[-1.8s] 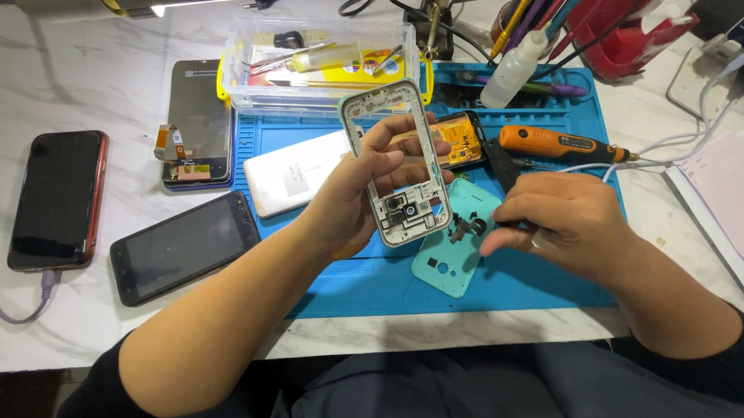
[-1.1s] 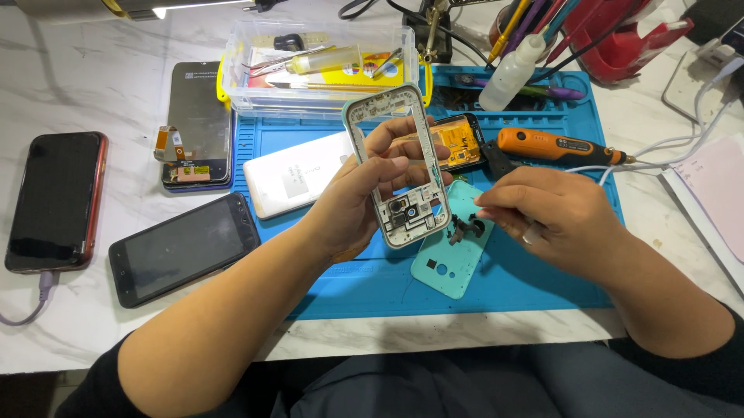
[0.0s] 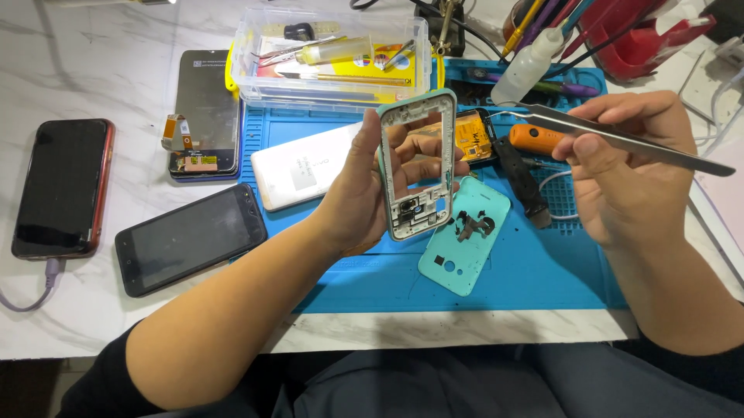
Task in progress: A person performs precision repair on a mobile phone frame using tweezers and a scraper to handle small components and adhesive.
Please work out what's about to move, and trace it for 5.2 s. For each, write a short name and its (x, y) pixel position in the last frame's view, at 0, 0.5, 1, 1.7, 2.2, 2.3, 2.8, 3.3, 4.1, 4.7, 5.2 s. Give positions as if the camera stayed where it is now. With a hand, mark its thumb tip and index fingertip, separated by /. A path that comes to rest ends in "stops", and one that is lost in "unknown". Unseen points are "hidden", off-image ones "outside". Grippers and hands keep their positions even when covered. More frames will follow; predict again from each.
teal and white phone frame: (417, 166) (423, 182) (419, 182) (431, 215) (437, 217) (440, 217) (462, 200) (440, 208) (451, 231) (455, 205) (461, 219)
metal tweezers: (614, 138) (610, 151) (600, 169) (609, 88) (579, 154) (588, 151) (626, 178) (635, 167) (617, 166) (604, 132) (619, 123)
left hand: (369, 115)/(441, 119) (439, 180)/(445, 118) (422, 146)/(438, 122) (422, 152)/(440, 149) (438, 173)/(448, 158) (441, 176)/(451, 157) (459, 221)/(479, 211) (494, 271)/(474, 282) (486, 309)/(483, 307) (487, 301)/(481, 291) (485, 268)/(472, 264)
right hand: (579, 141)/(605, 121) (585, 149)/(598, 135) (563, 159)/(567, 146) (604, 96)/(584, 86) (513, 151)/(508, 127) (517, 159)/(514, 133) (677, 176)/(638, 160) (685, 183)/(638, 150) (656, 180)/(613, 151) (612, 139)/(609, 116) (630, 132)/(619, 106)

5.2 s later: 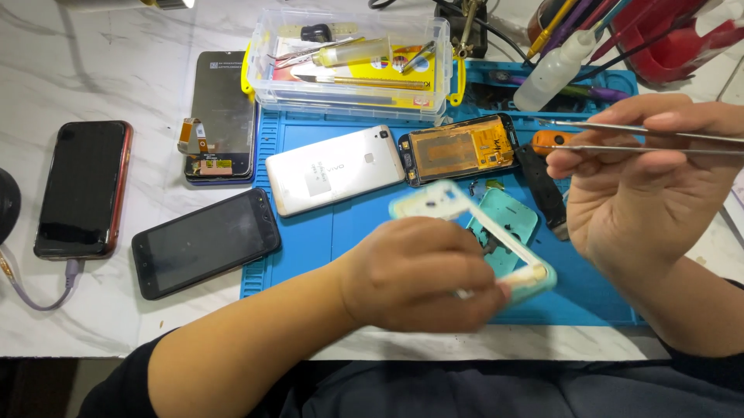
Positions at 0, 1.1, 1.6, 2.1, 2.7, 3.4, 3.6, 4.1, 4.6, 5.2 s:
teal and white phone frame: (477, 238) (438, 202) (442, 227) (441, 223) (444, 230) (443, 223) (441, 222) (437, 220) (454, 234) (453, 233)
metal tweezers: (653, 139) (608, 168) (603, 181) (562, 161) (550, 194) (589, 192) (568, 177) (568, 181) (559, 190) (542, 195)
left hand: (502, 292)/(488, 286) (404, 137)/(444, 122) (422, 183)/(440, 126) (425, 174)/(438, 144) (429, 178)/(437, 151) (429, 173)/(436, 142) (428, 169)/(433, 136) (428, 161)/(430, 138) (434, 186)/(433, 173) (434, 184)/(421, 180)
right hand: (665, 150)/(654, 121) (514, 153)/(529, 147) (507, 163)/(527, 153) (493, 167)/(509, 154) (493, 177)/(492, 173) (502, 177)/(521, 170) (493, 171)/(507, 160) (493, 178)/(505, 168) (482, 191)/(497, 179) (479, 197)/(488, 185)

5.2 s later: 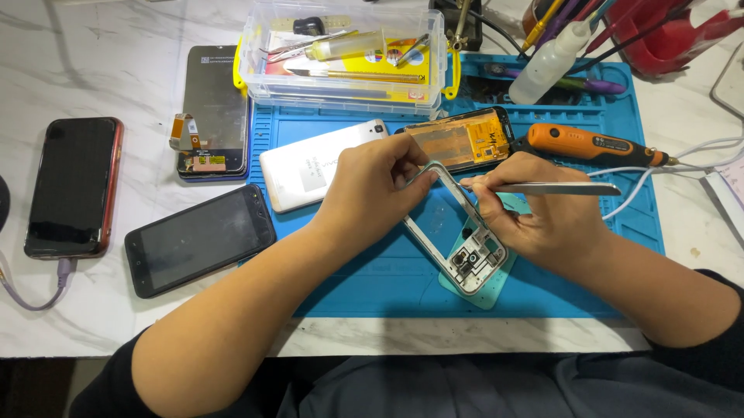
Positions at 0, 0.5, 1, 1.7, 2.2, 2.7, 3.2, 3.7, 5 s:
teal and white phone frame: (451, 228) (452, 229) (449, 220) (460, 235) (440, 210) (414, 193) (411, 196) (413, 200) (415, 201)
metal tweezers: (541, 188) (543, 182) (562, 159) (571, 161) (581, 143) (565, 246) (540, 247) (556, 260) (572, 244)
left hand: (432, 179)/(418, 175) (432, 179)/(420, 178) (427, 171)/(418, 169) (438, 181)/(427, 181) (425, 153)/(413, 155) (418, 134)/(413, 134) (416, 139)/(408, 143) (418, 141)/(409, 148) (418, 143)/(407, 153)
right hand: (477, 191)/(486, 178) (479, 187)/(492, 185) (484, 171)/(501, 167) (485, 173)/(503, 166) (494, 176)/(508, 170) (487, 205)/(479, 200) (477, 204)/(474, 194) (480, 209)/(485, 212) (478, 203)/(484, 210)

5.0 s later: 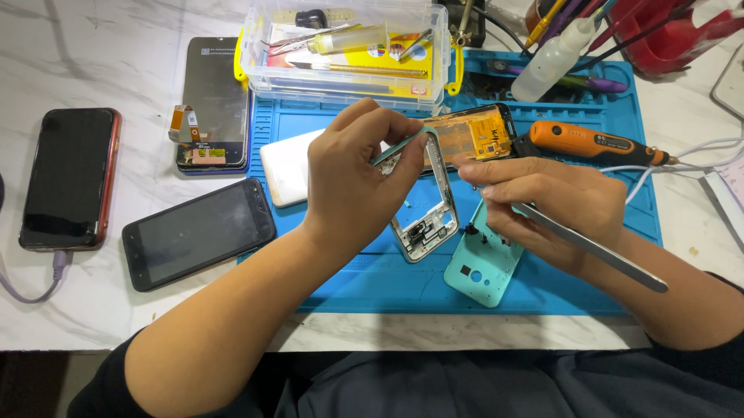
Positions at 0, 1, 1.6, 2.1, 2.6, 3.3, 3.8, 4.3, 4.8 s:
metal tweezers: (573, 238) (581, 231) (582, 221) (560, 220) (555, 218) (545, 205) (538, 221) (542, 221) (528, 234)
left hand: (420, 134)/(409, 145) (420, 135)/(409, 147) (422, 135)/(411, 144) (421, 134)/(410, 146) (419, 132)/(408, 142) (411, 123)/(403, 131) stops
right hand: (480, 197)/(486, 203) (486, 201)/(486, 204) (487, 201)/(487, 209) (486, 220)/(488, 222) (487, 226)/(483, 226) (481, 222)/(476, 218) (480, 233)/(479, 231) (485, 231)/(484, 232) (476, 242)/(470, 242)

